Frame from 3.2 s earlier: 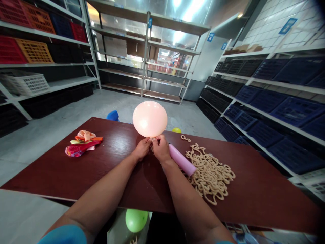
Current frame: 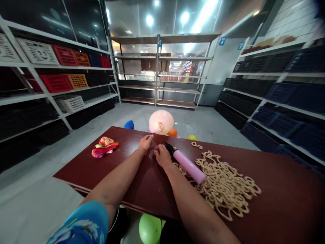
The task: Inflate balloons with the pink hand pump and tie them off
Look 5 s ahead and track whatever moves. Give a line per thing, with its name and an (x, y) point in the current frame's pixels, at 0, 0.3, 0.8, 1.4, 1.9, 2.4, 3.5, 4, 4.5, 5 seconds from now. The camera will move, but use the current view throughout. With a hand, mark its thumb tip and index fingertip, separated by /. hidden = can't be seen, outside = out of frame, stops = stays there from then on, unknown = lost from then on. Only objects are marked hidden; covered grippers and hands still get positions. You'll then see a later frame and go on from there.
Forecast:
red Hello Kitty balloon: (100, 152) (100, 152) (116, 155) (141, 159) (150, 152) (149, 149) (130, 146) (131, 146) (130, 145) (129, 144)
pink hand pump: (186, 165) (186, 165) (186, 165) (186, 165) (186, 165) (186, 165) (166, 162) (165, 161) (155, 153) (156, 152)
right hand: (156, 151)/(155, 150) (156, 151)/(155, 150) (156, 152)/(155, 151) (148, 153)/(147, 145) (152, 149)/(151, 150) (156, 149)/(156, 145) (175, 174)/(174, 159) (172, 173)/(172, 158) (162, 165)/(161, 150) (161, 163)/(164, 148)

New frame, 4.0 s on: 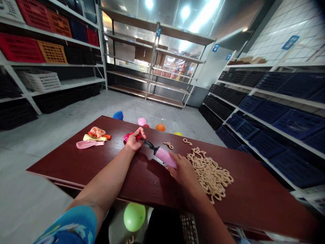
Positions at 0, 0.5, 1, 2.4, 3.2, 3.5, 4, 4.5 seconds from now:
red Hello Kitty balloon: (129, 138) (127, 138) (127, 136) (138, 102) (139, 96) (128, 86) (131, 82) (121, 71)
pink hand pump: (162, 155) (154, 147) (155, 146) (162, 142) stops
left hand: (140, 131)/(141, 129) (138, 130)/(139, 128) (128, 127)/(131, 137) (150, 110)/(148, 118) (150, 107)/(148, 116) (145, 99)/(141, 106) (146, 96)/(143, 105) (144, 88)/(139, 96)
right hand: (169, 166)/(169, 153) (158, 158)/(159, 144) (158, 156)/(161, 143) (159, 152)/(162, 147) stops

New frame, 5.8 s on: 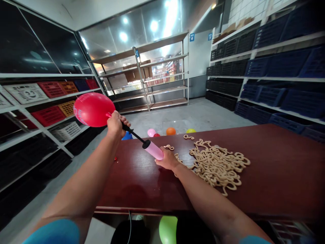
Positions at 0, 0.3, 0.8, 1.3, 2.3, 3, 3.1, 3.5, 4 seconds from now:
red Hello Kitty balloon: (94, 110) (114, 117) (74, 98) (114, 118) (111, 120) (106, 123) (113, 125) (78, 107) (103, 112)
left hand: (119, 110)/(118, 118) (134, 123)/(134, 130) (110, 106)/(107, 114) (133, 122)/(133, 130) (129, 120)/(130, 130) (124, 118)/(128, 128) (131, 121)/(135, 129) (122, 114)/(123, 110) (129, 122)/(126, 123)

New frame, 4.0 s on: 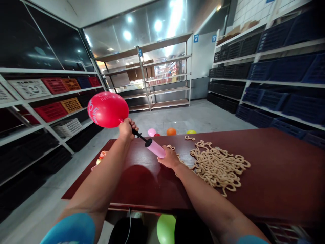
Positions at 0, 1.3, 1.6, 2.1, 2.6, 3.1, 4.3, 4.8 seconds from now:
red Hello Kitty balloon: (108, 110) (110, 113) (74, 93) (113, 116) (69, 88) (114, 113) (103, 117) (92, 111)
left hand: (133, 121)/(129, 122) (135, 123)/(132, 125) (117, 110)/(112, 112) (138, 126)/(135, 127) (117, 110)/(112, 112) (140, 125)/(137, 125) (133, 124)/(130, 124) (128, 122)/(124, 122)

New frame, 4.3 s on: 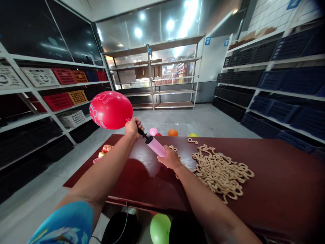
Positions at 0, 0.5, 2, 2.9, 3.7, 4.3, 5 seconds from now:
red Hello Kitty balloon: (111, 110) (101, 103) (107, 114) (113, 116) (117, 128) (123, 135) (162, 130)
pink hand pump: (154, 145) (155, 146) (153, 146) (153, 145) (154, 147) (189, 160) (166, 155)
left hand: (138, 120)/(136, 120) (133, 118)/(130, 117) (135, 121)/(132, 122) (137, 122)/(134, 123) (138, 129)/(136, 130) (143, 143)/(143, 142) (156, 152)/(156, 155)
right hand: (159, 157)/(162, 150) (160, 157)/(162, 152) (160, 157)/(162, 150) (160, 156)/(162, 150) (157, 156)/(163, 147) (169, 153)/(165, 147) (152, 153)/(153, 151)

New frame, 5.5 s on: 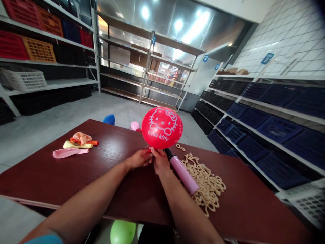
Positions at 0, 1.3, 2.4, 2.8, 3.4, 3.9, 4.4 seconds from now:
red Hello Kitty balloon: (161, 128) (139, 122) (152, 125) (136, 117) (136, 120) (156, 131) (150, 129)
beige plastic hook clip: hidden (159, 153) (145, 148) (144, 145) (156, 151) (147, 147) (148, 150)
left hand: (153, 155)/(152, 160) (140, 138)/(141, 140) (139, 138)/(140, 142) (136, 136)/(136, 139) (139, 136)/(140, 140) (146, 143)/(147, 147) (146, 143)/(146, 148)
right hand: (151, 148)/(150, 148) (162, 159)/(162, 159) (149, 153)/(149, 152) (154, 152)/(152, 152) (166, 146)/(162, 144) (152, 153)/(144, 144) (146, 153)/(146, 152)

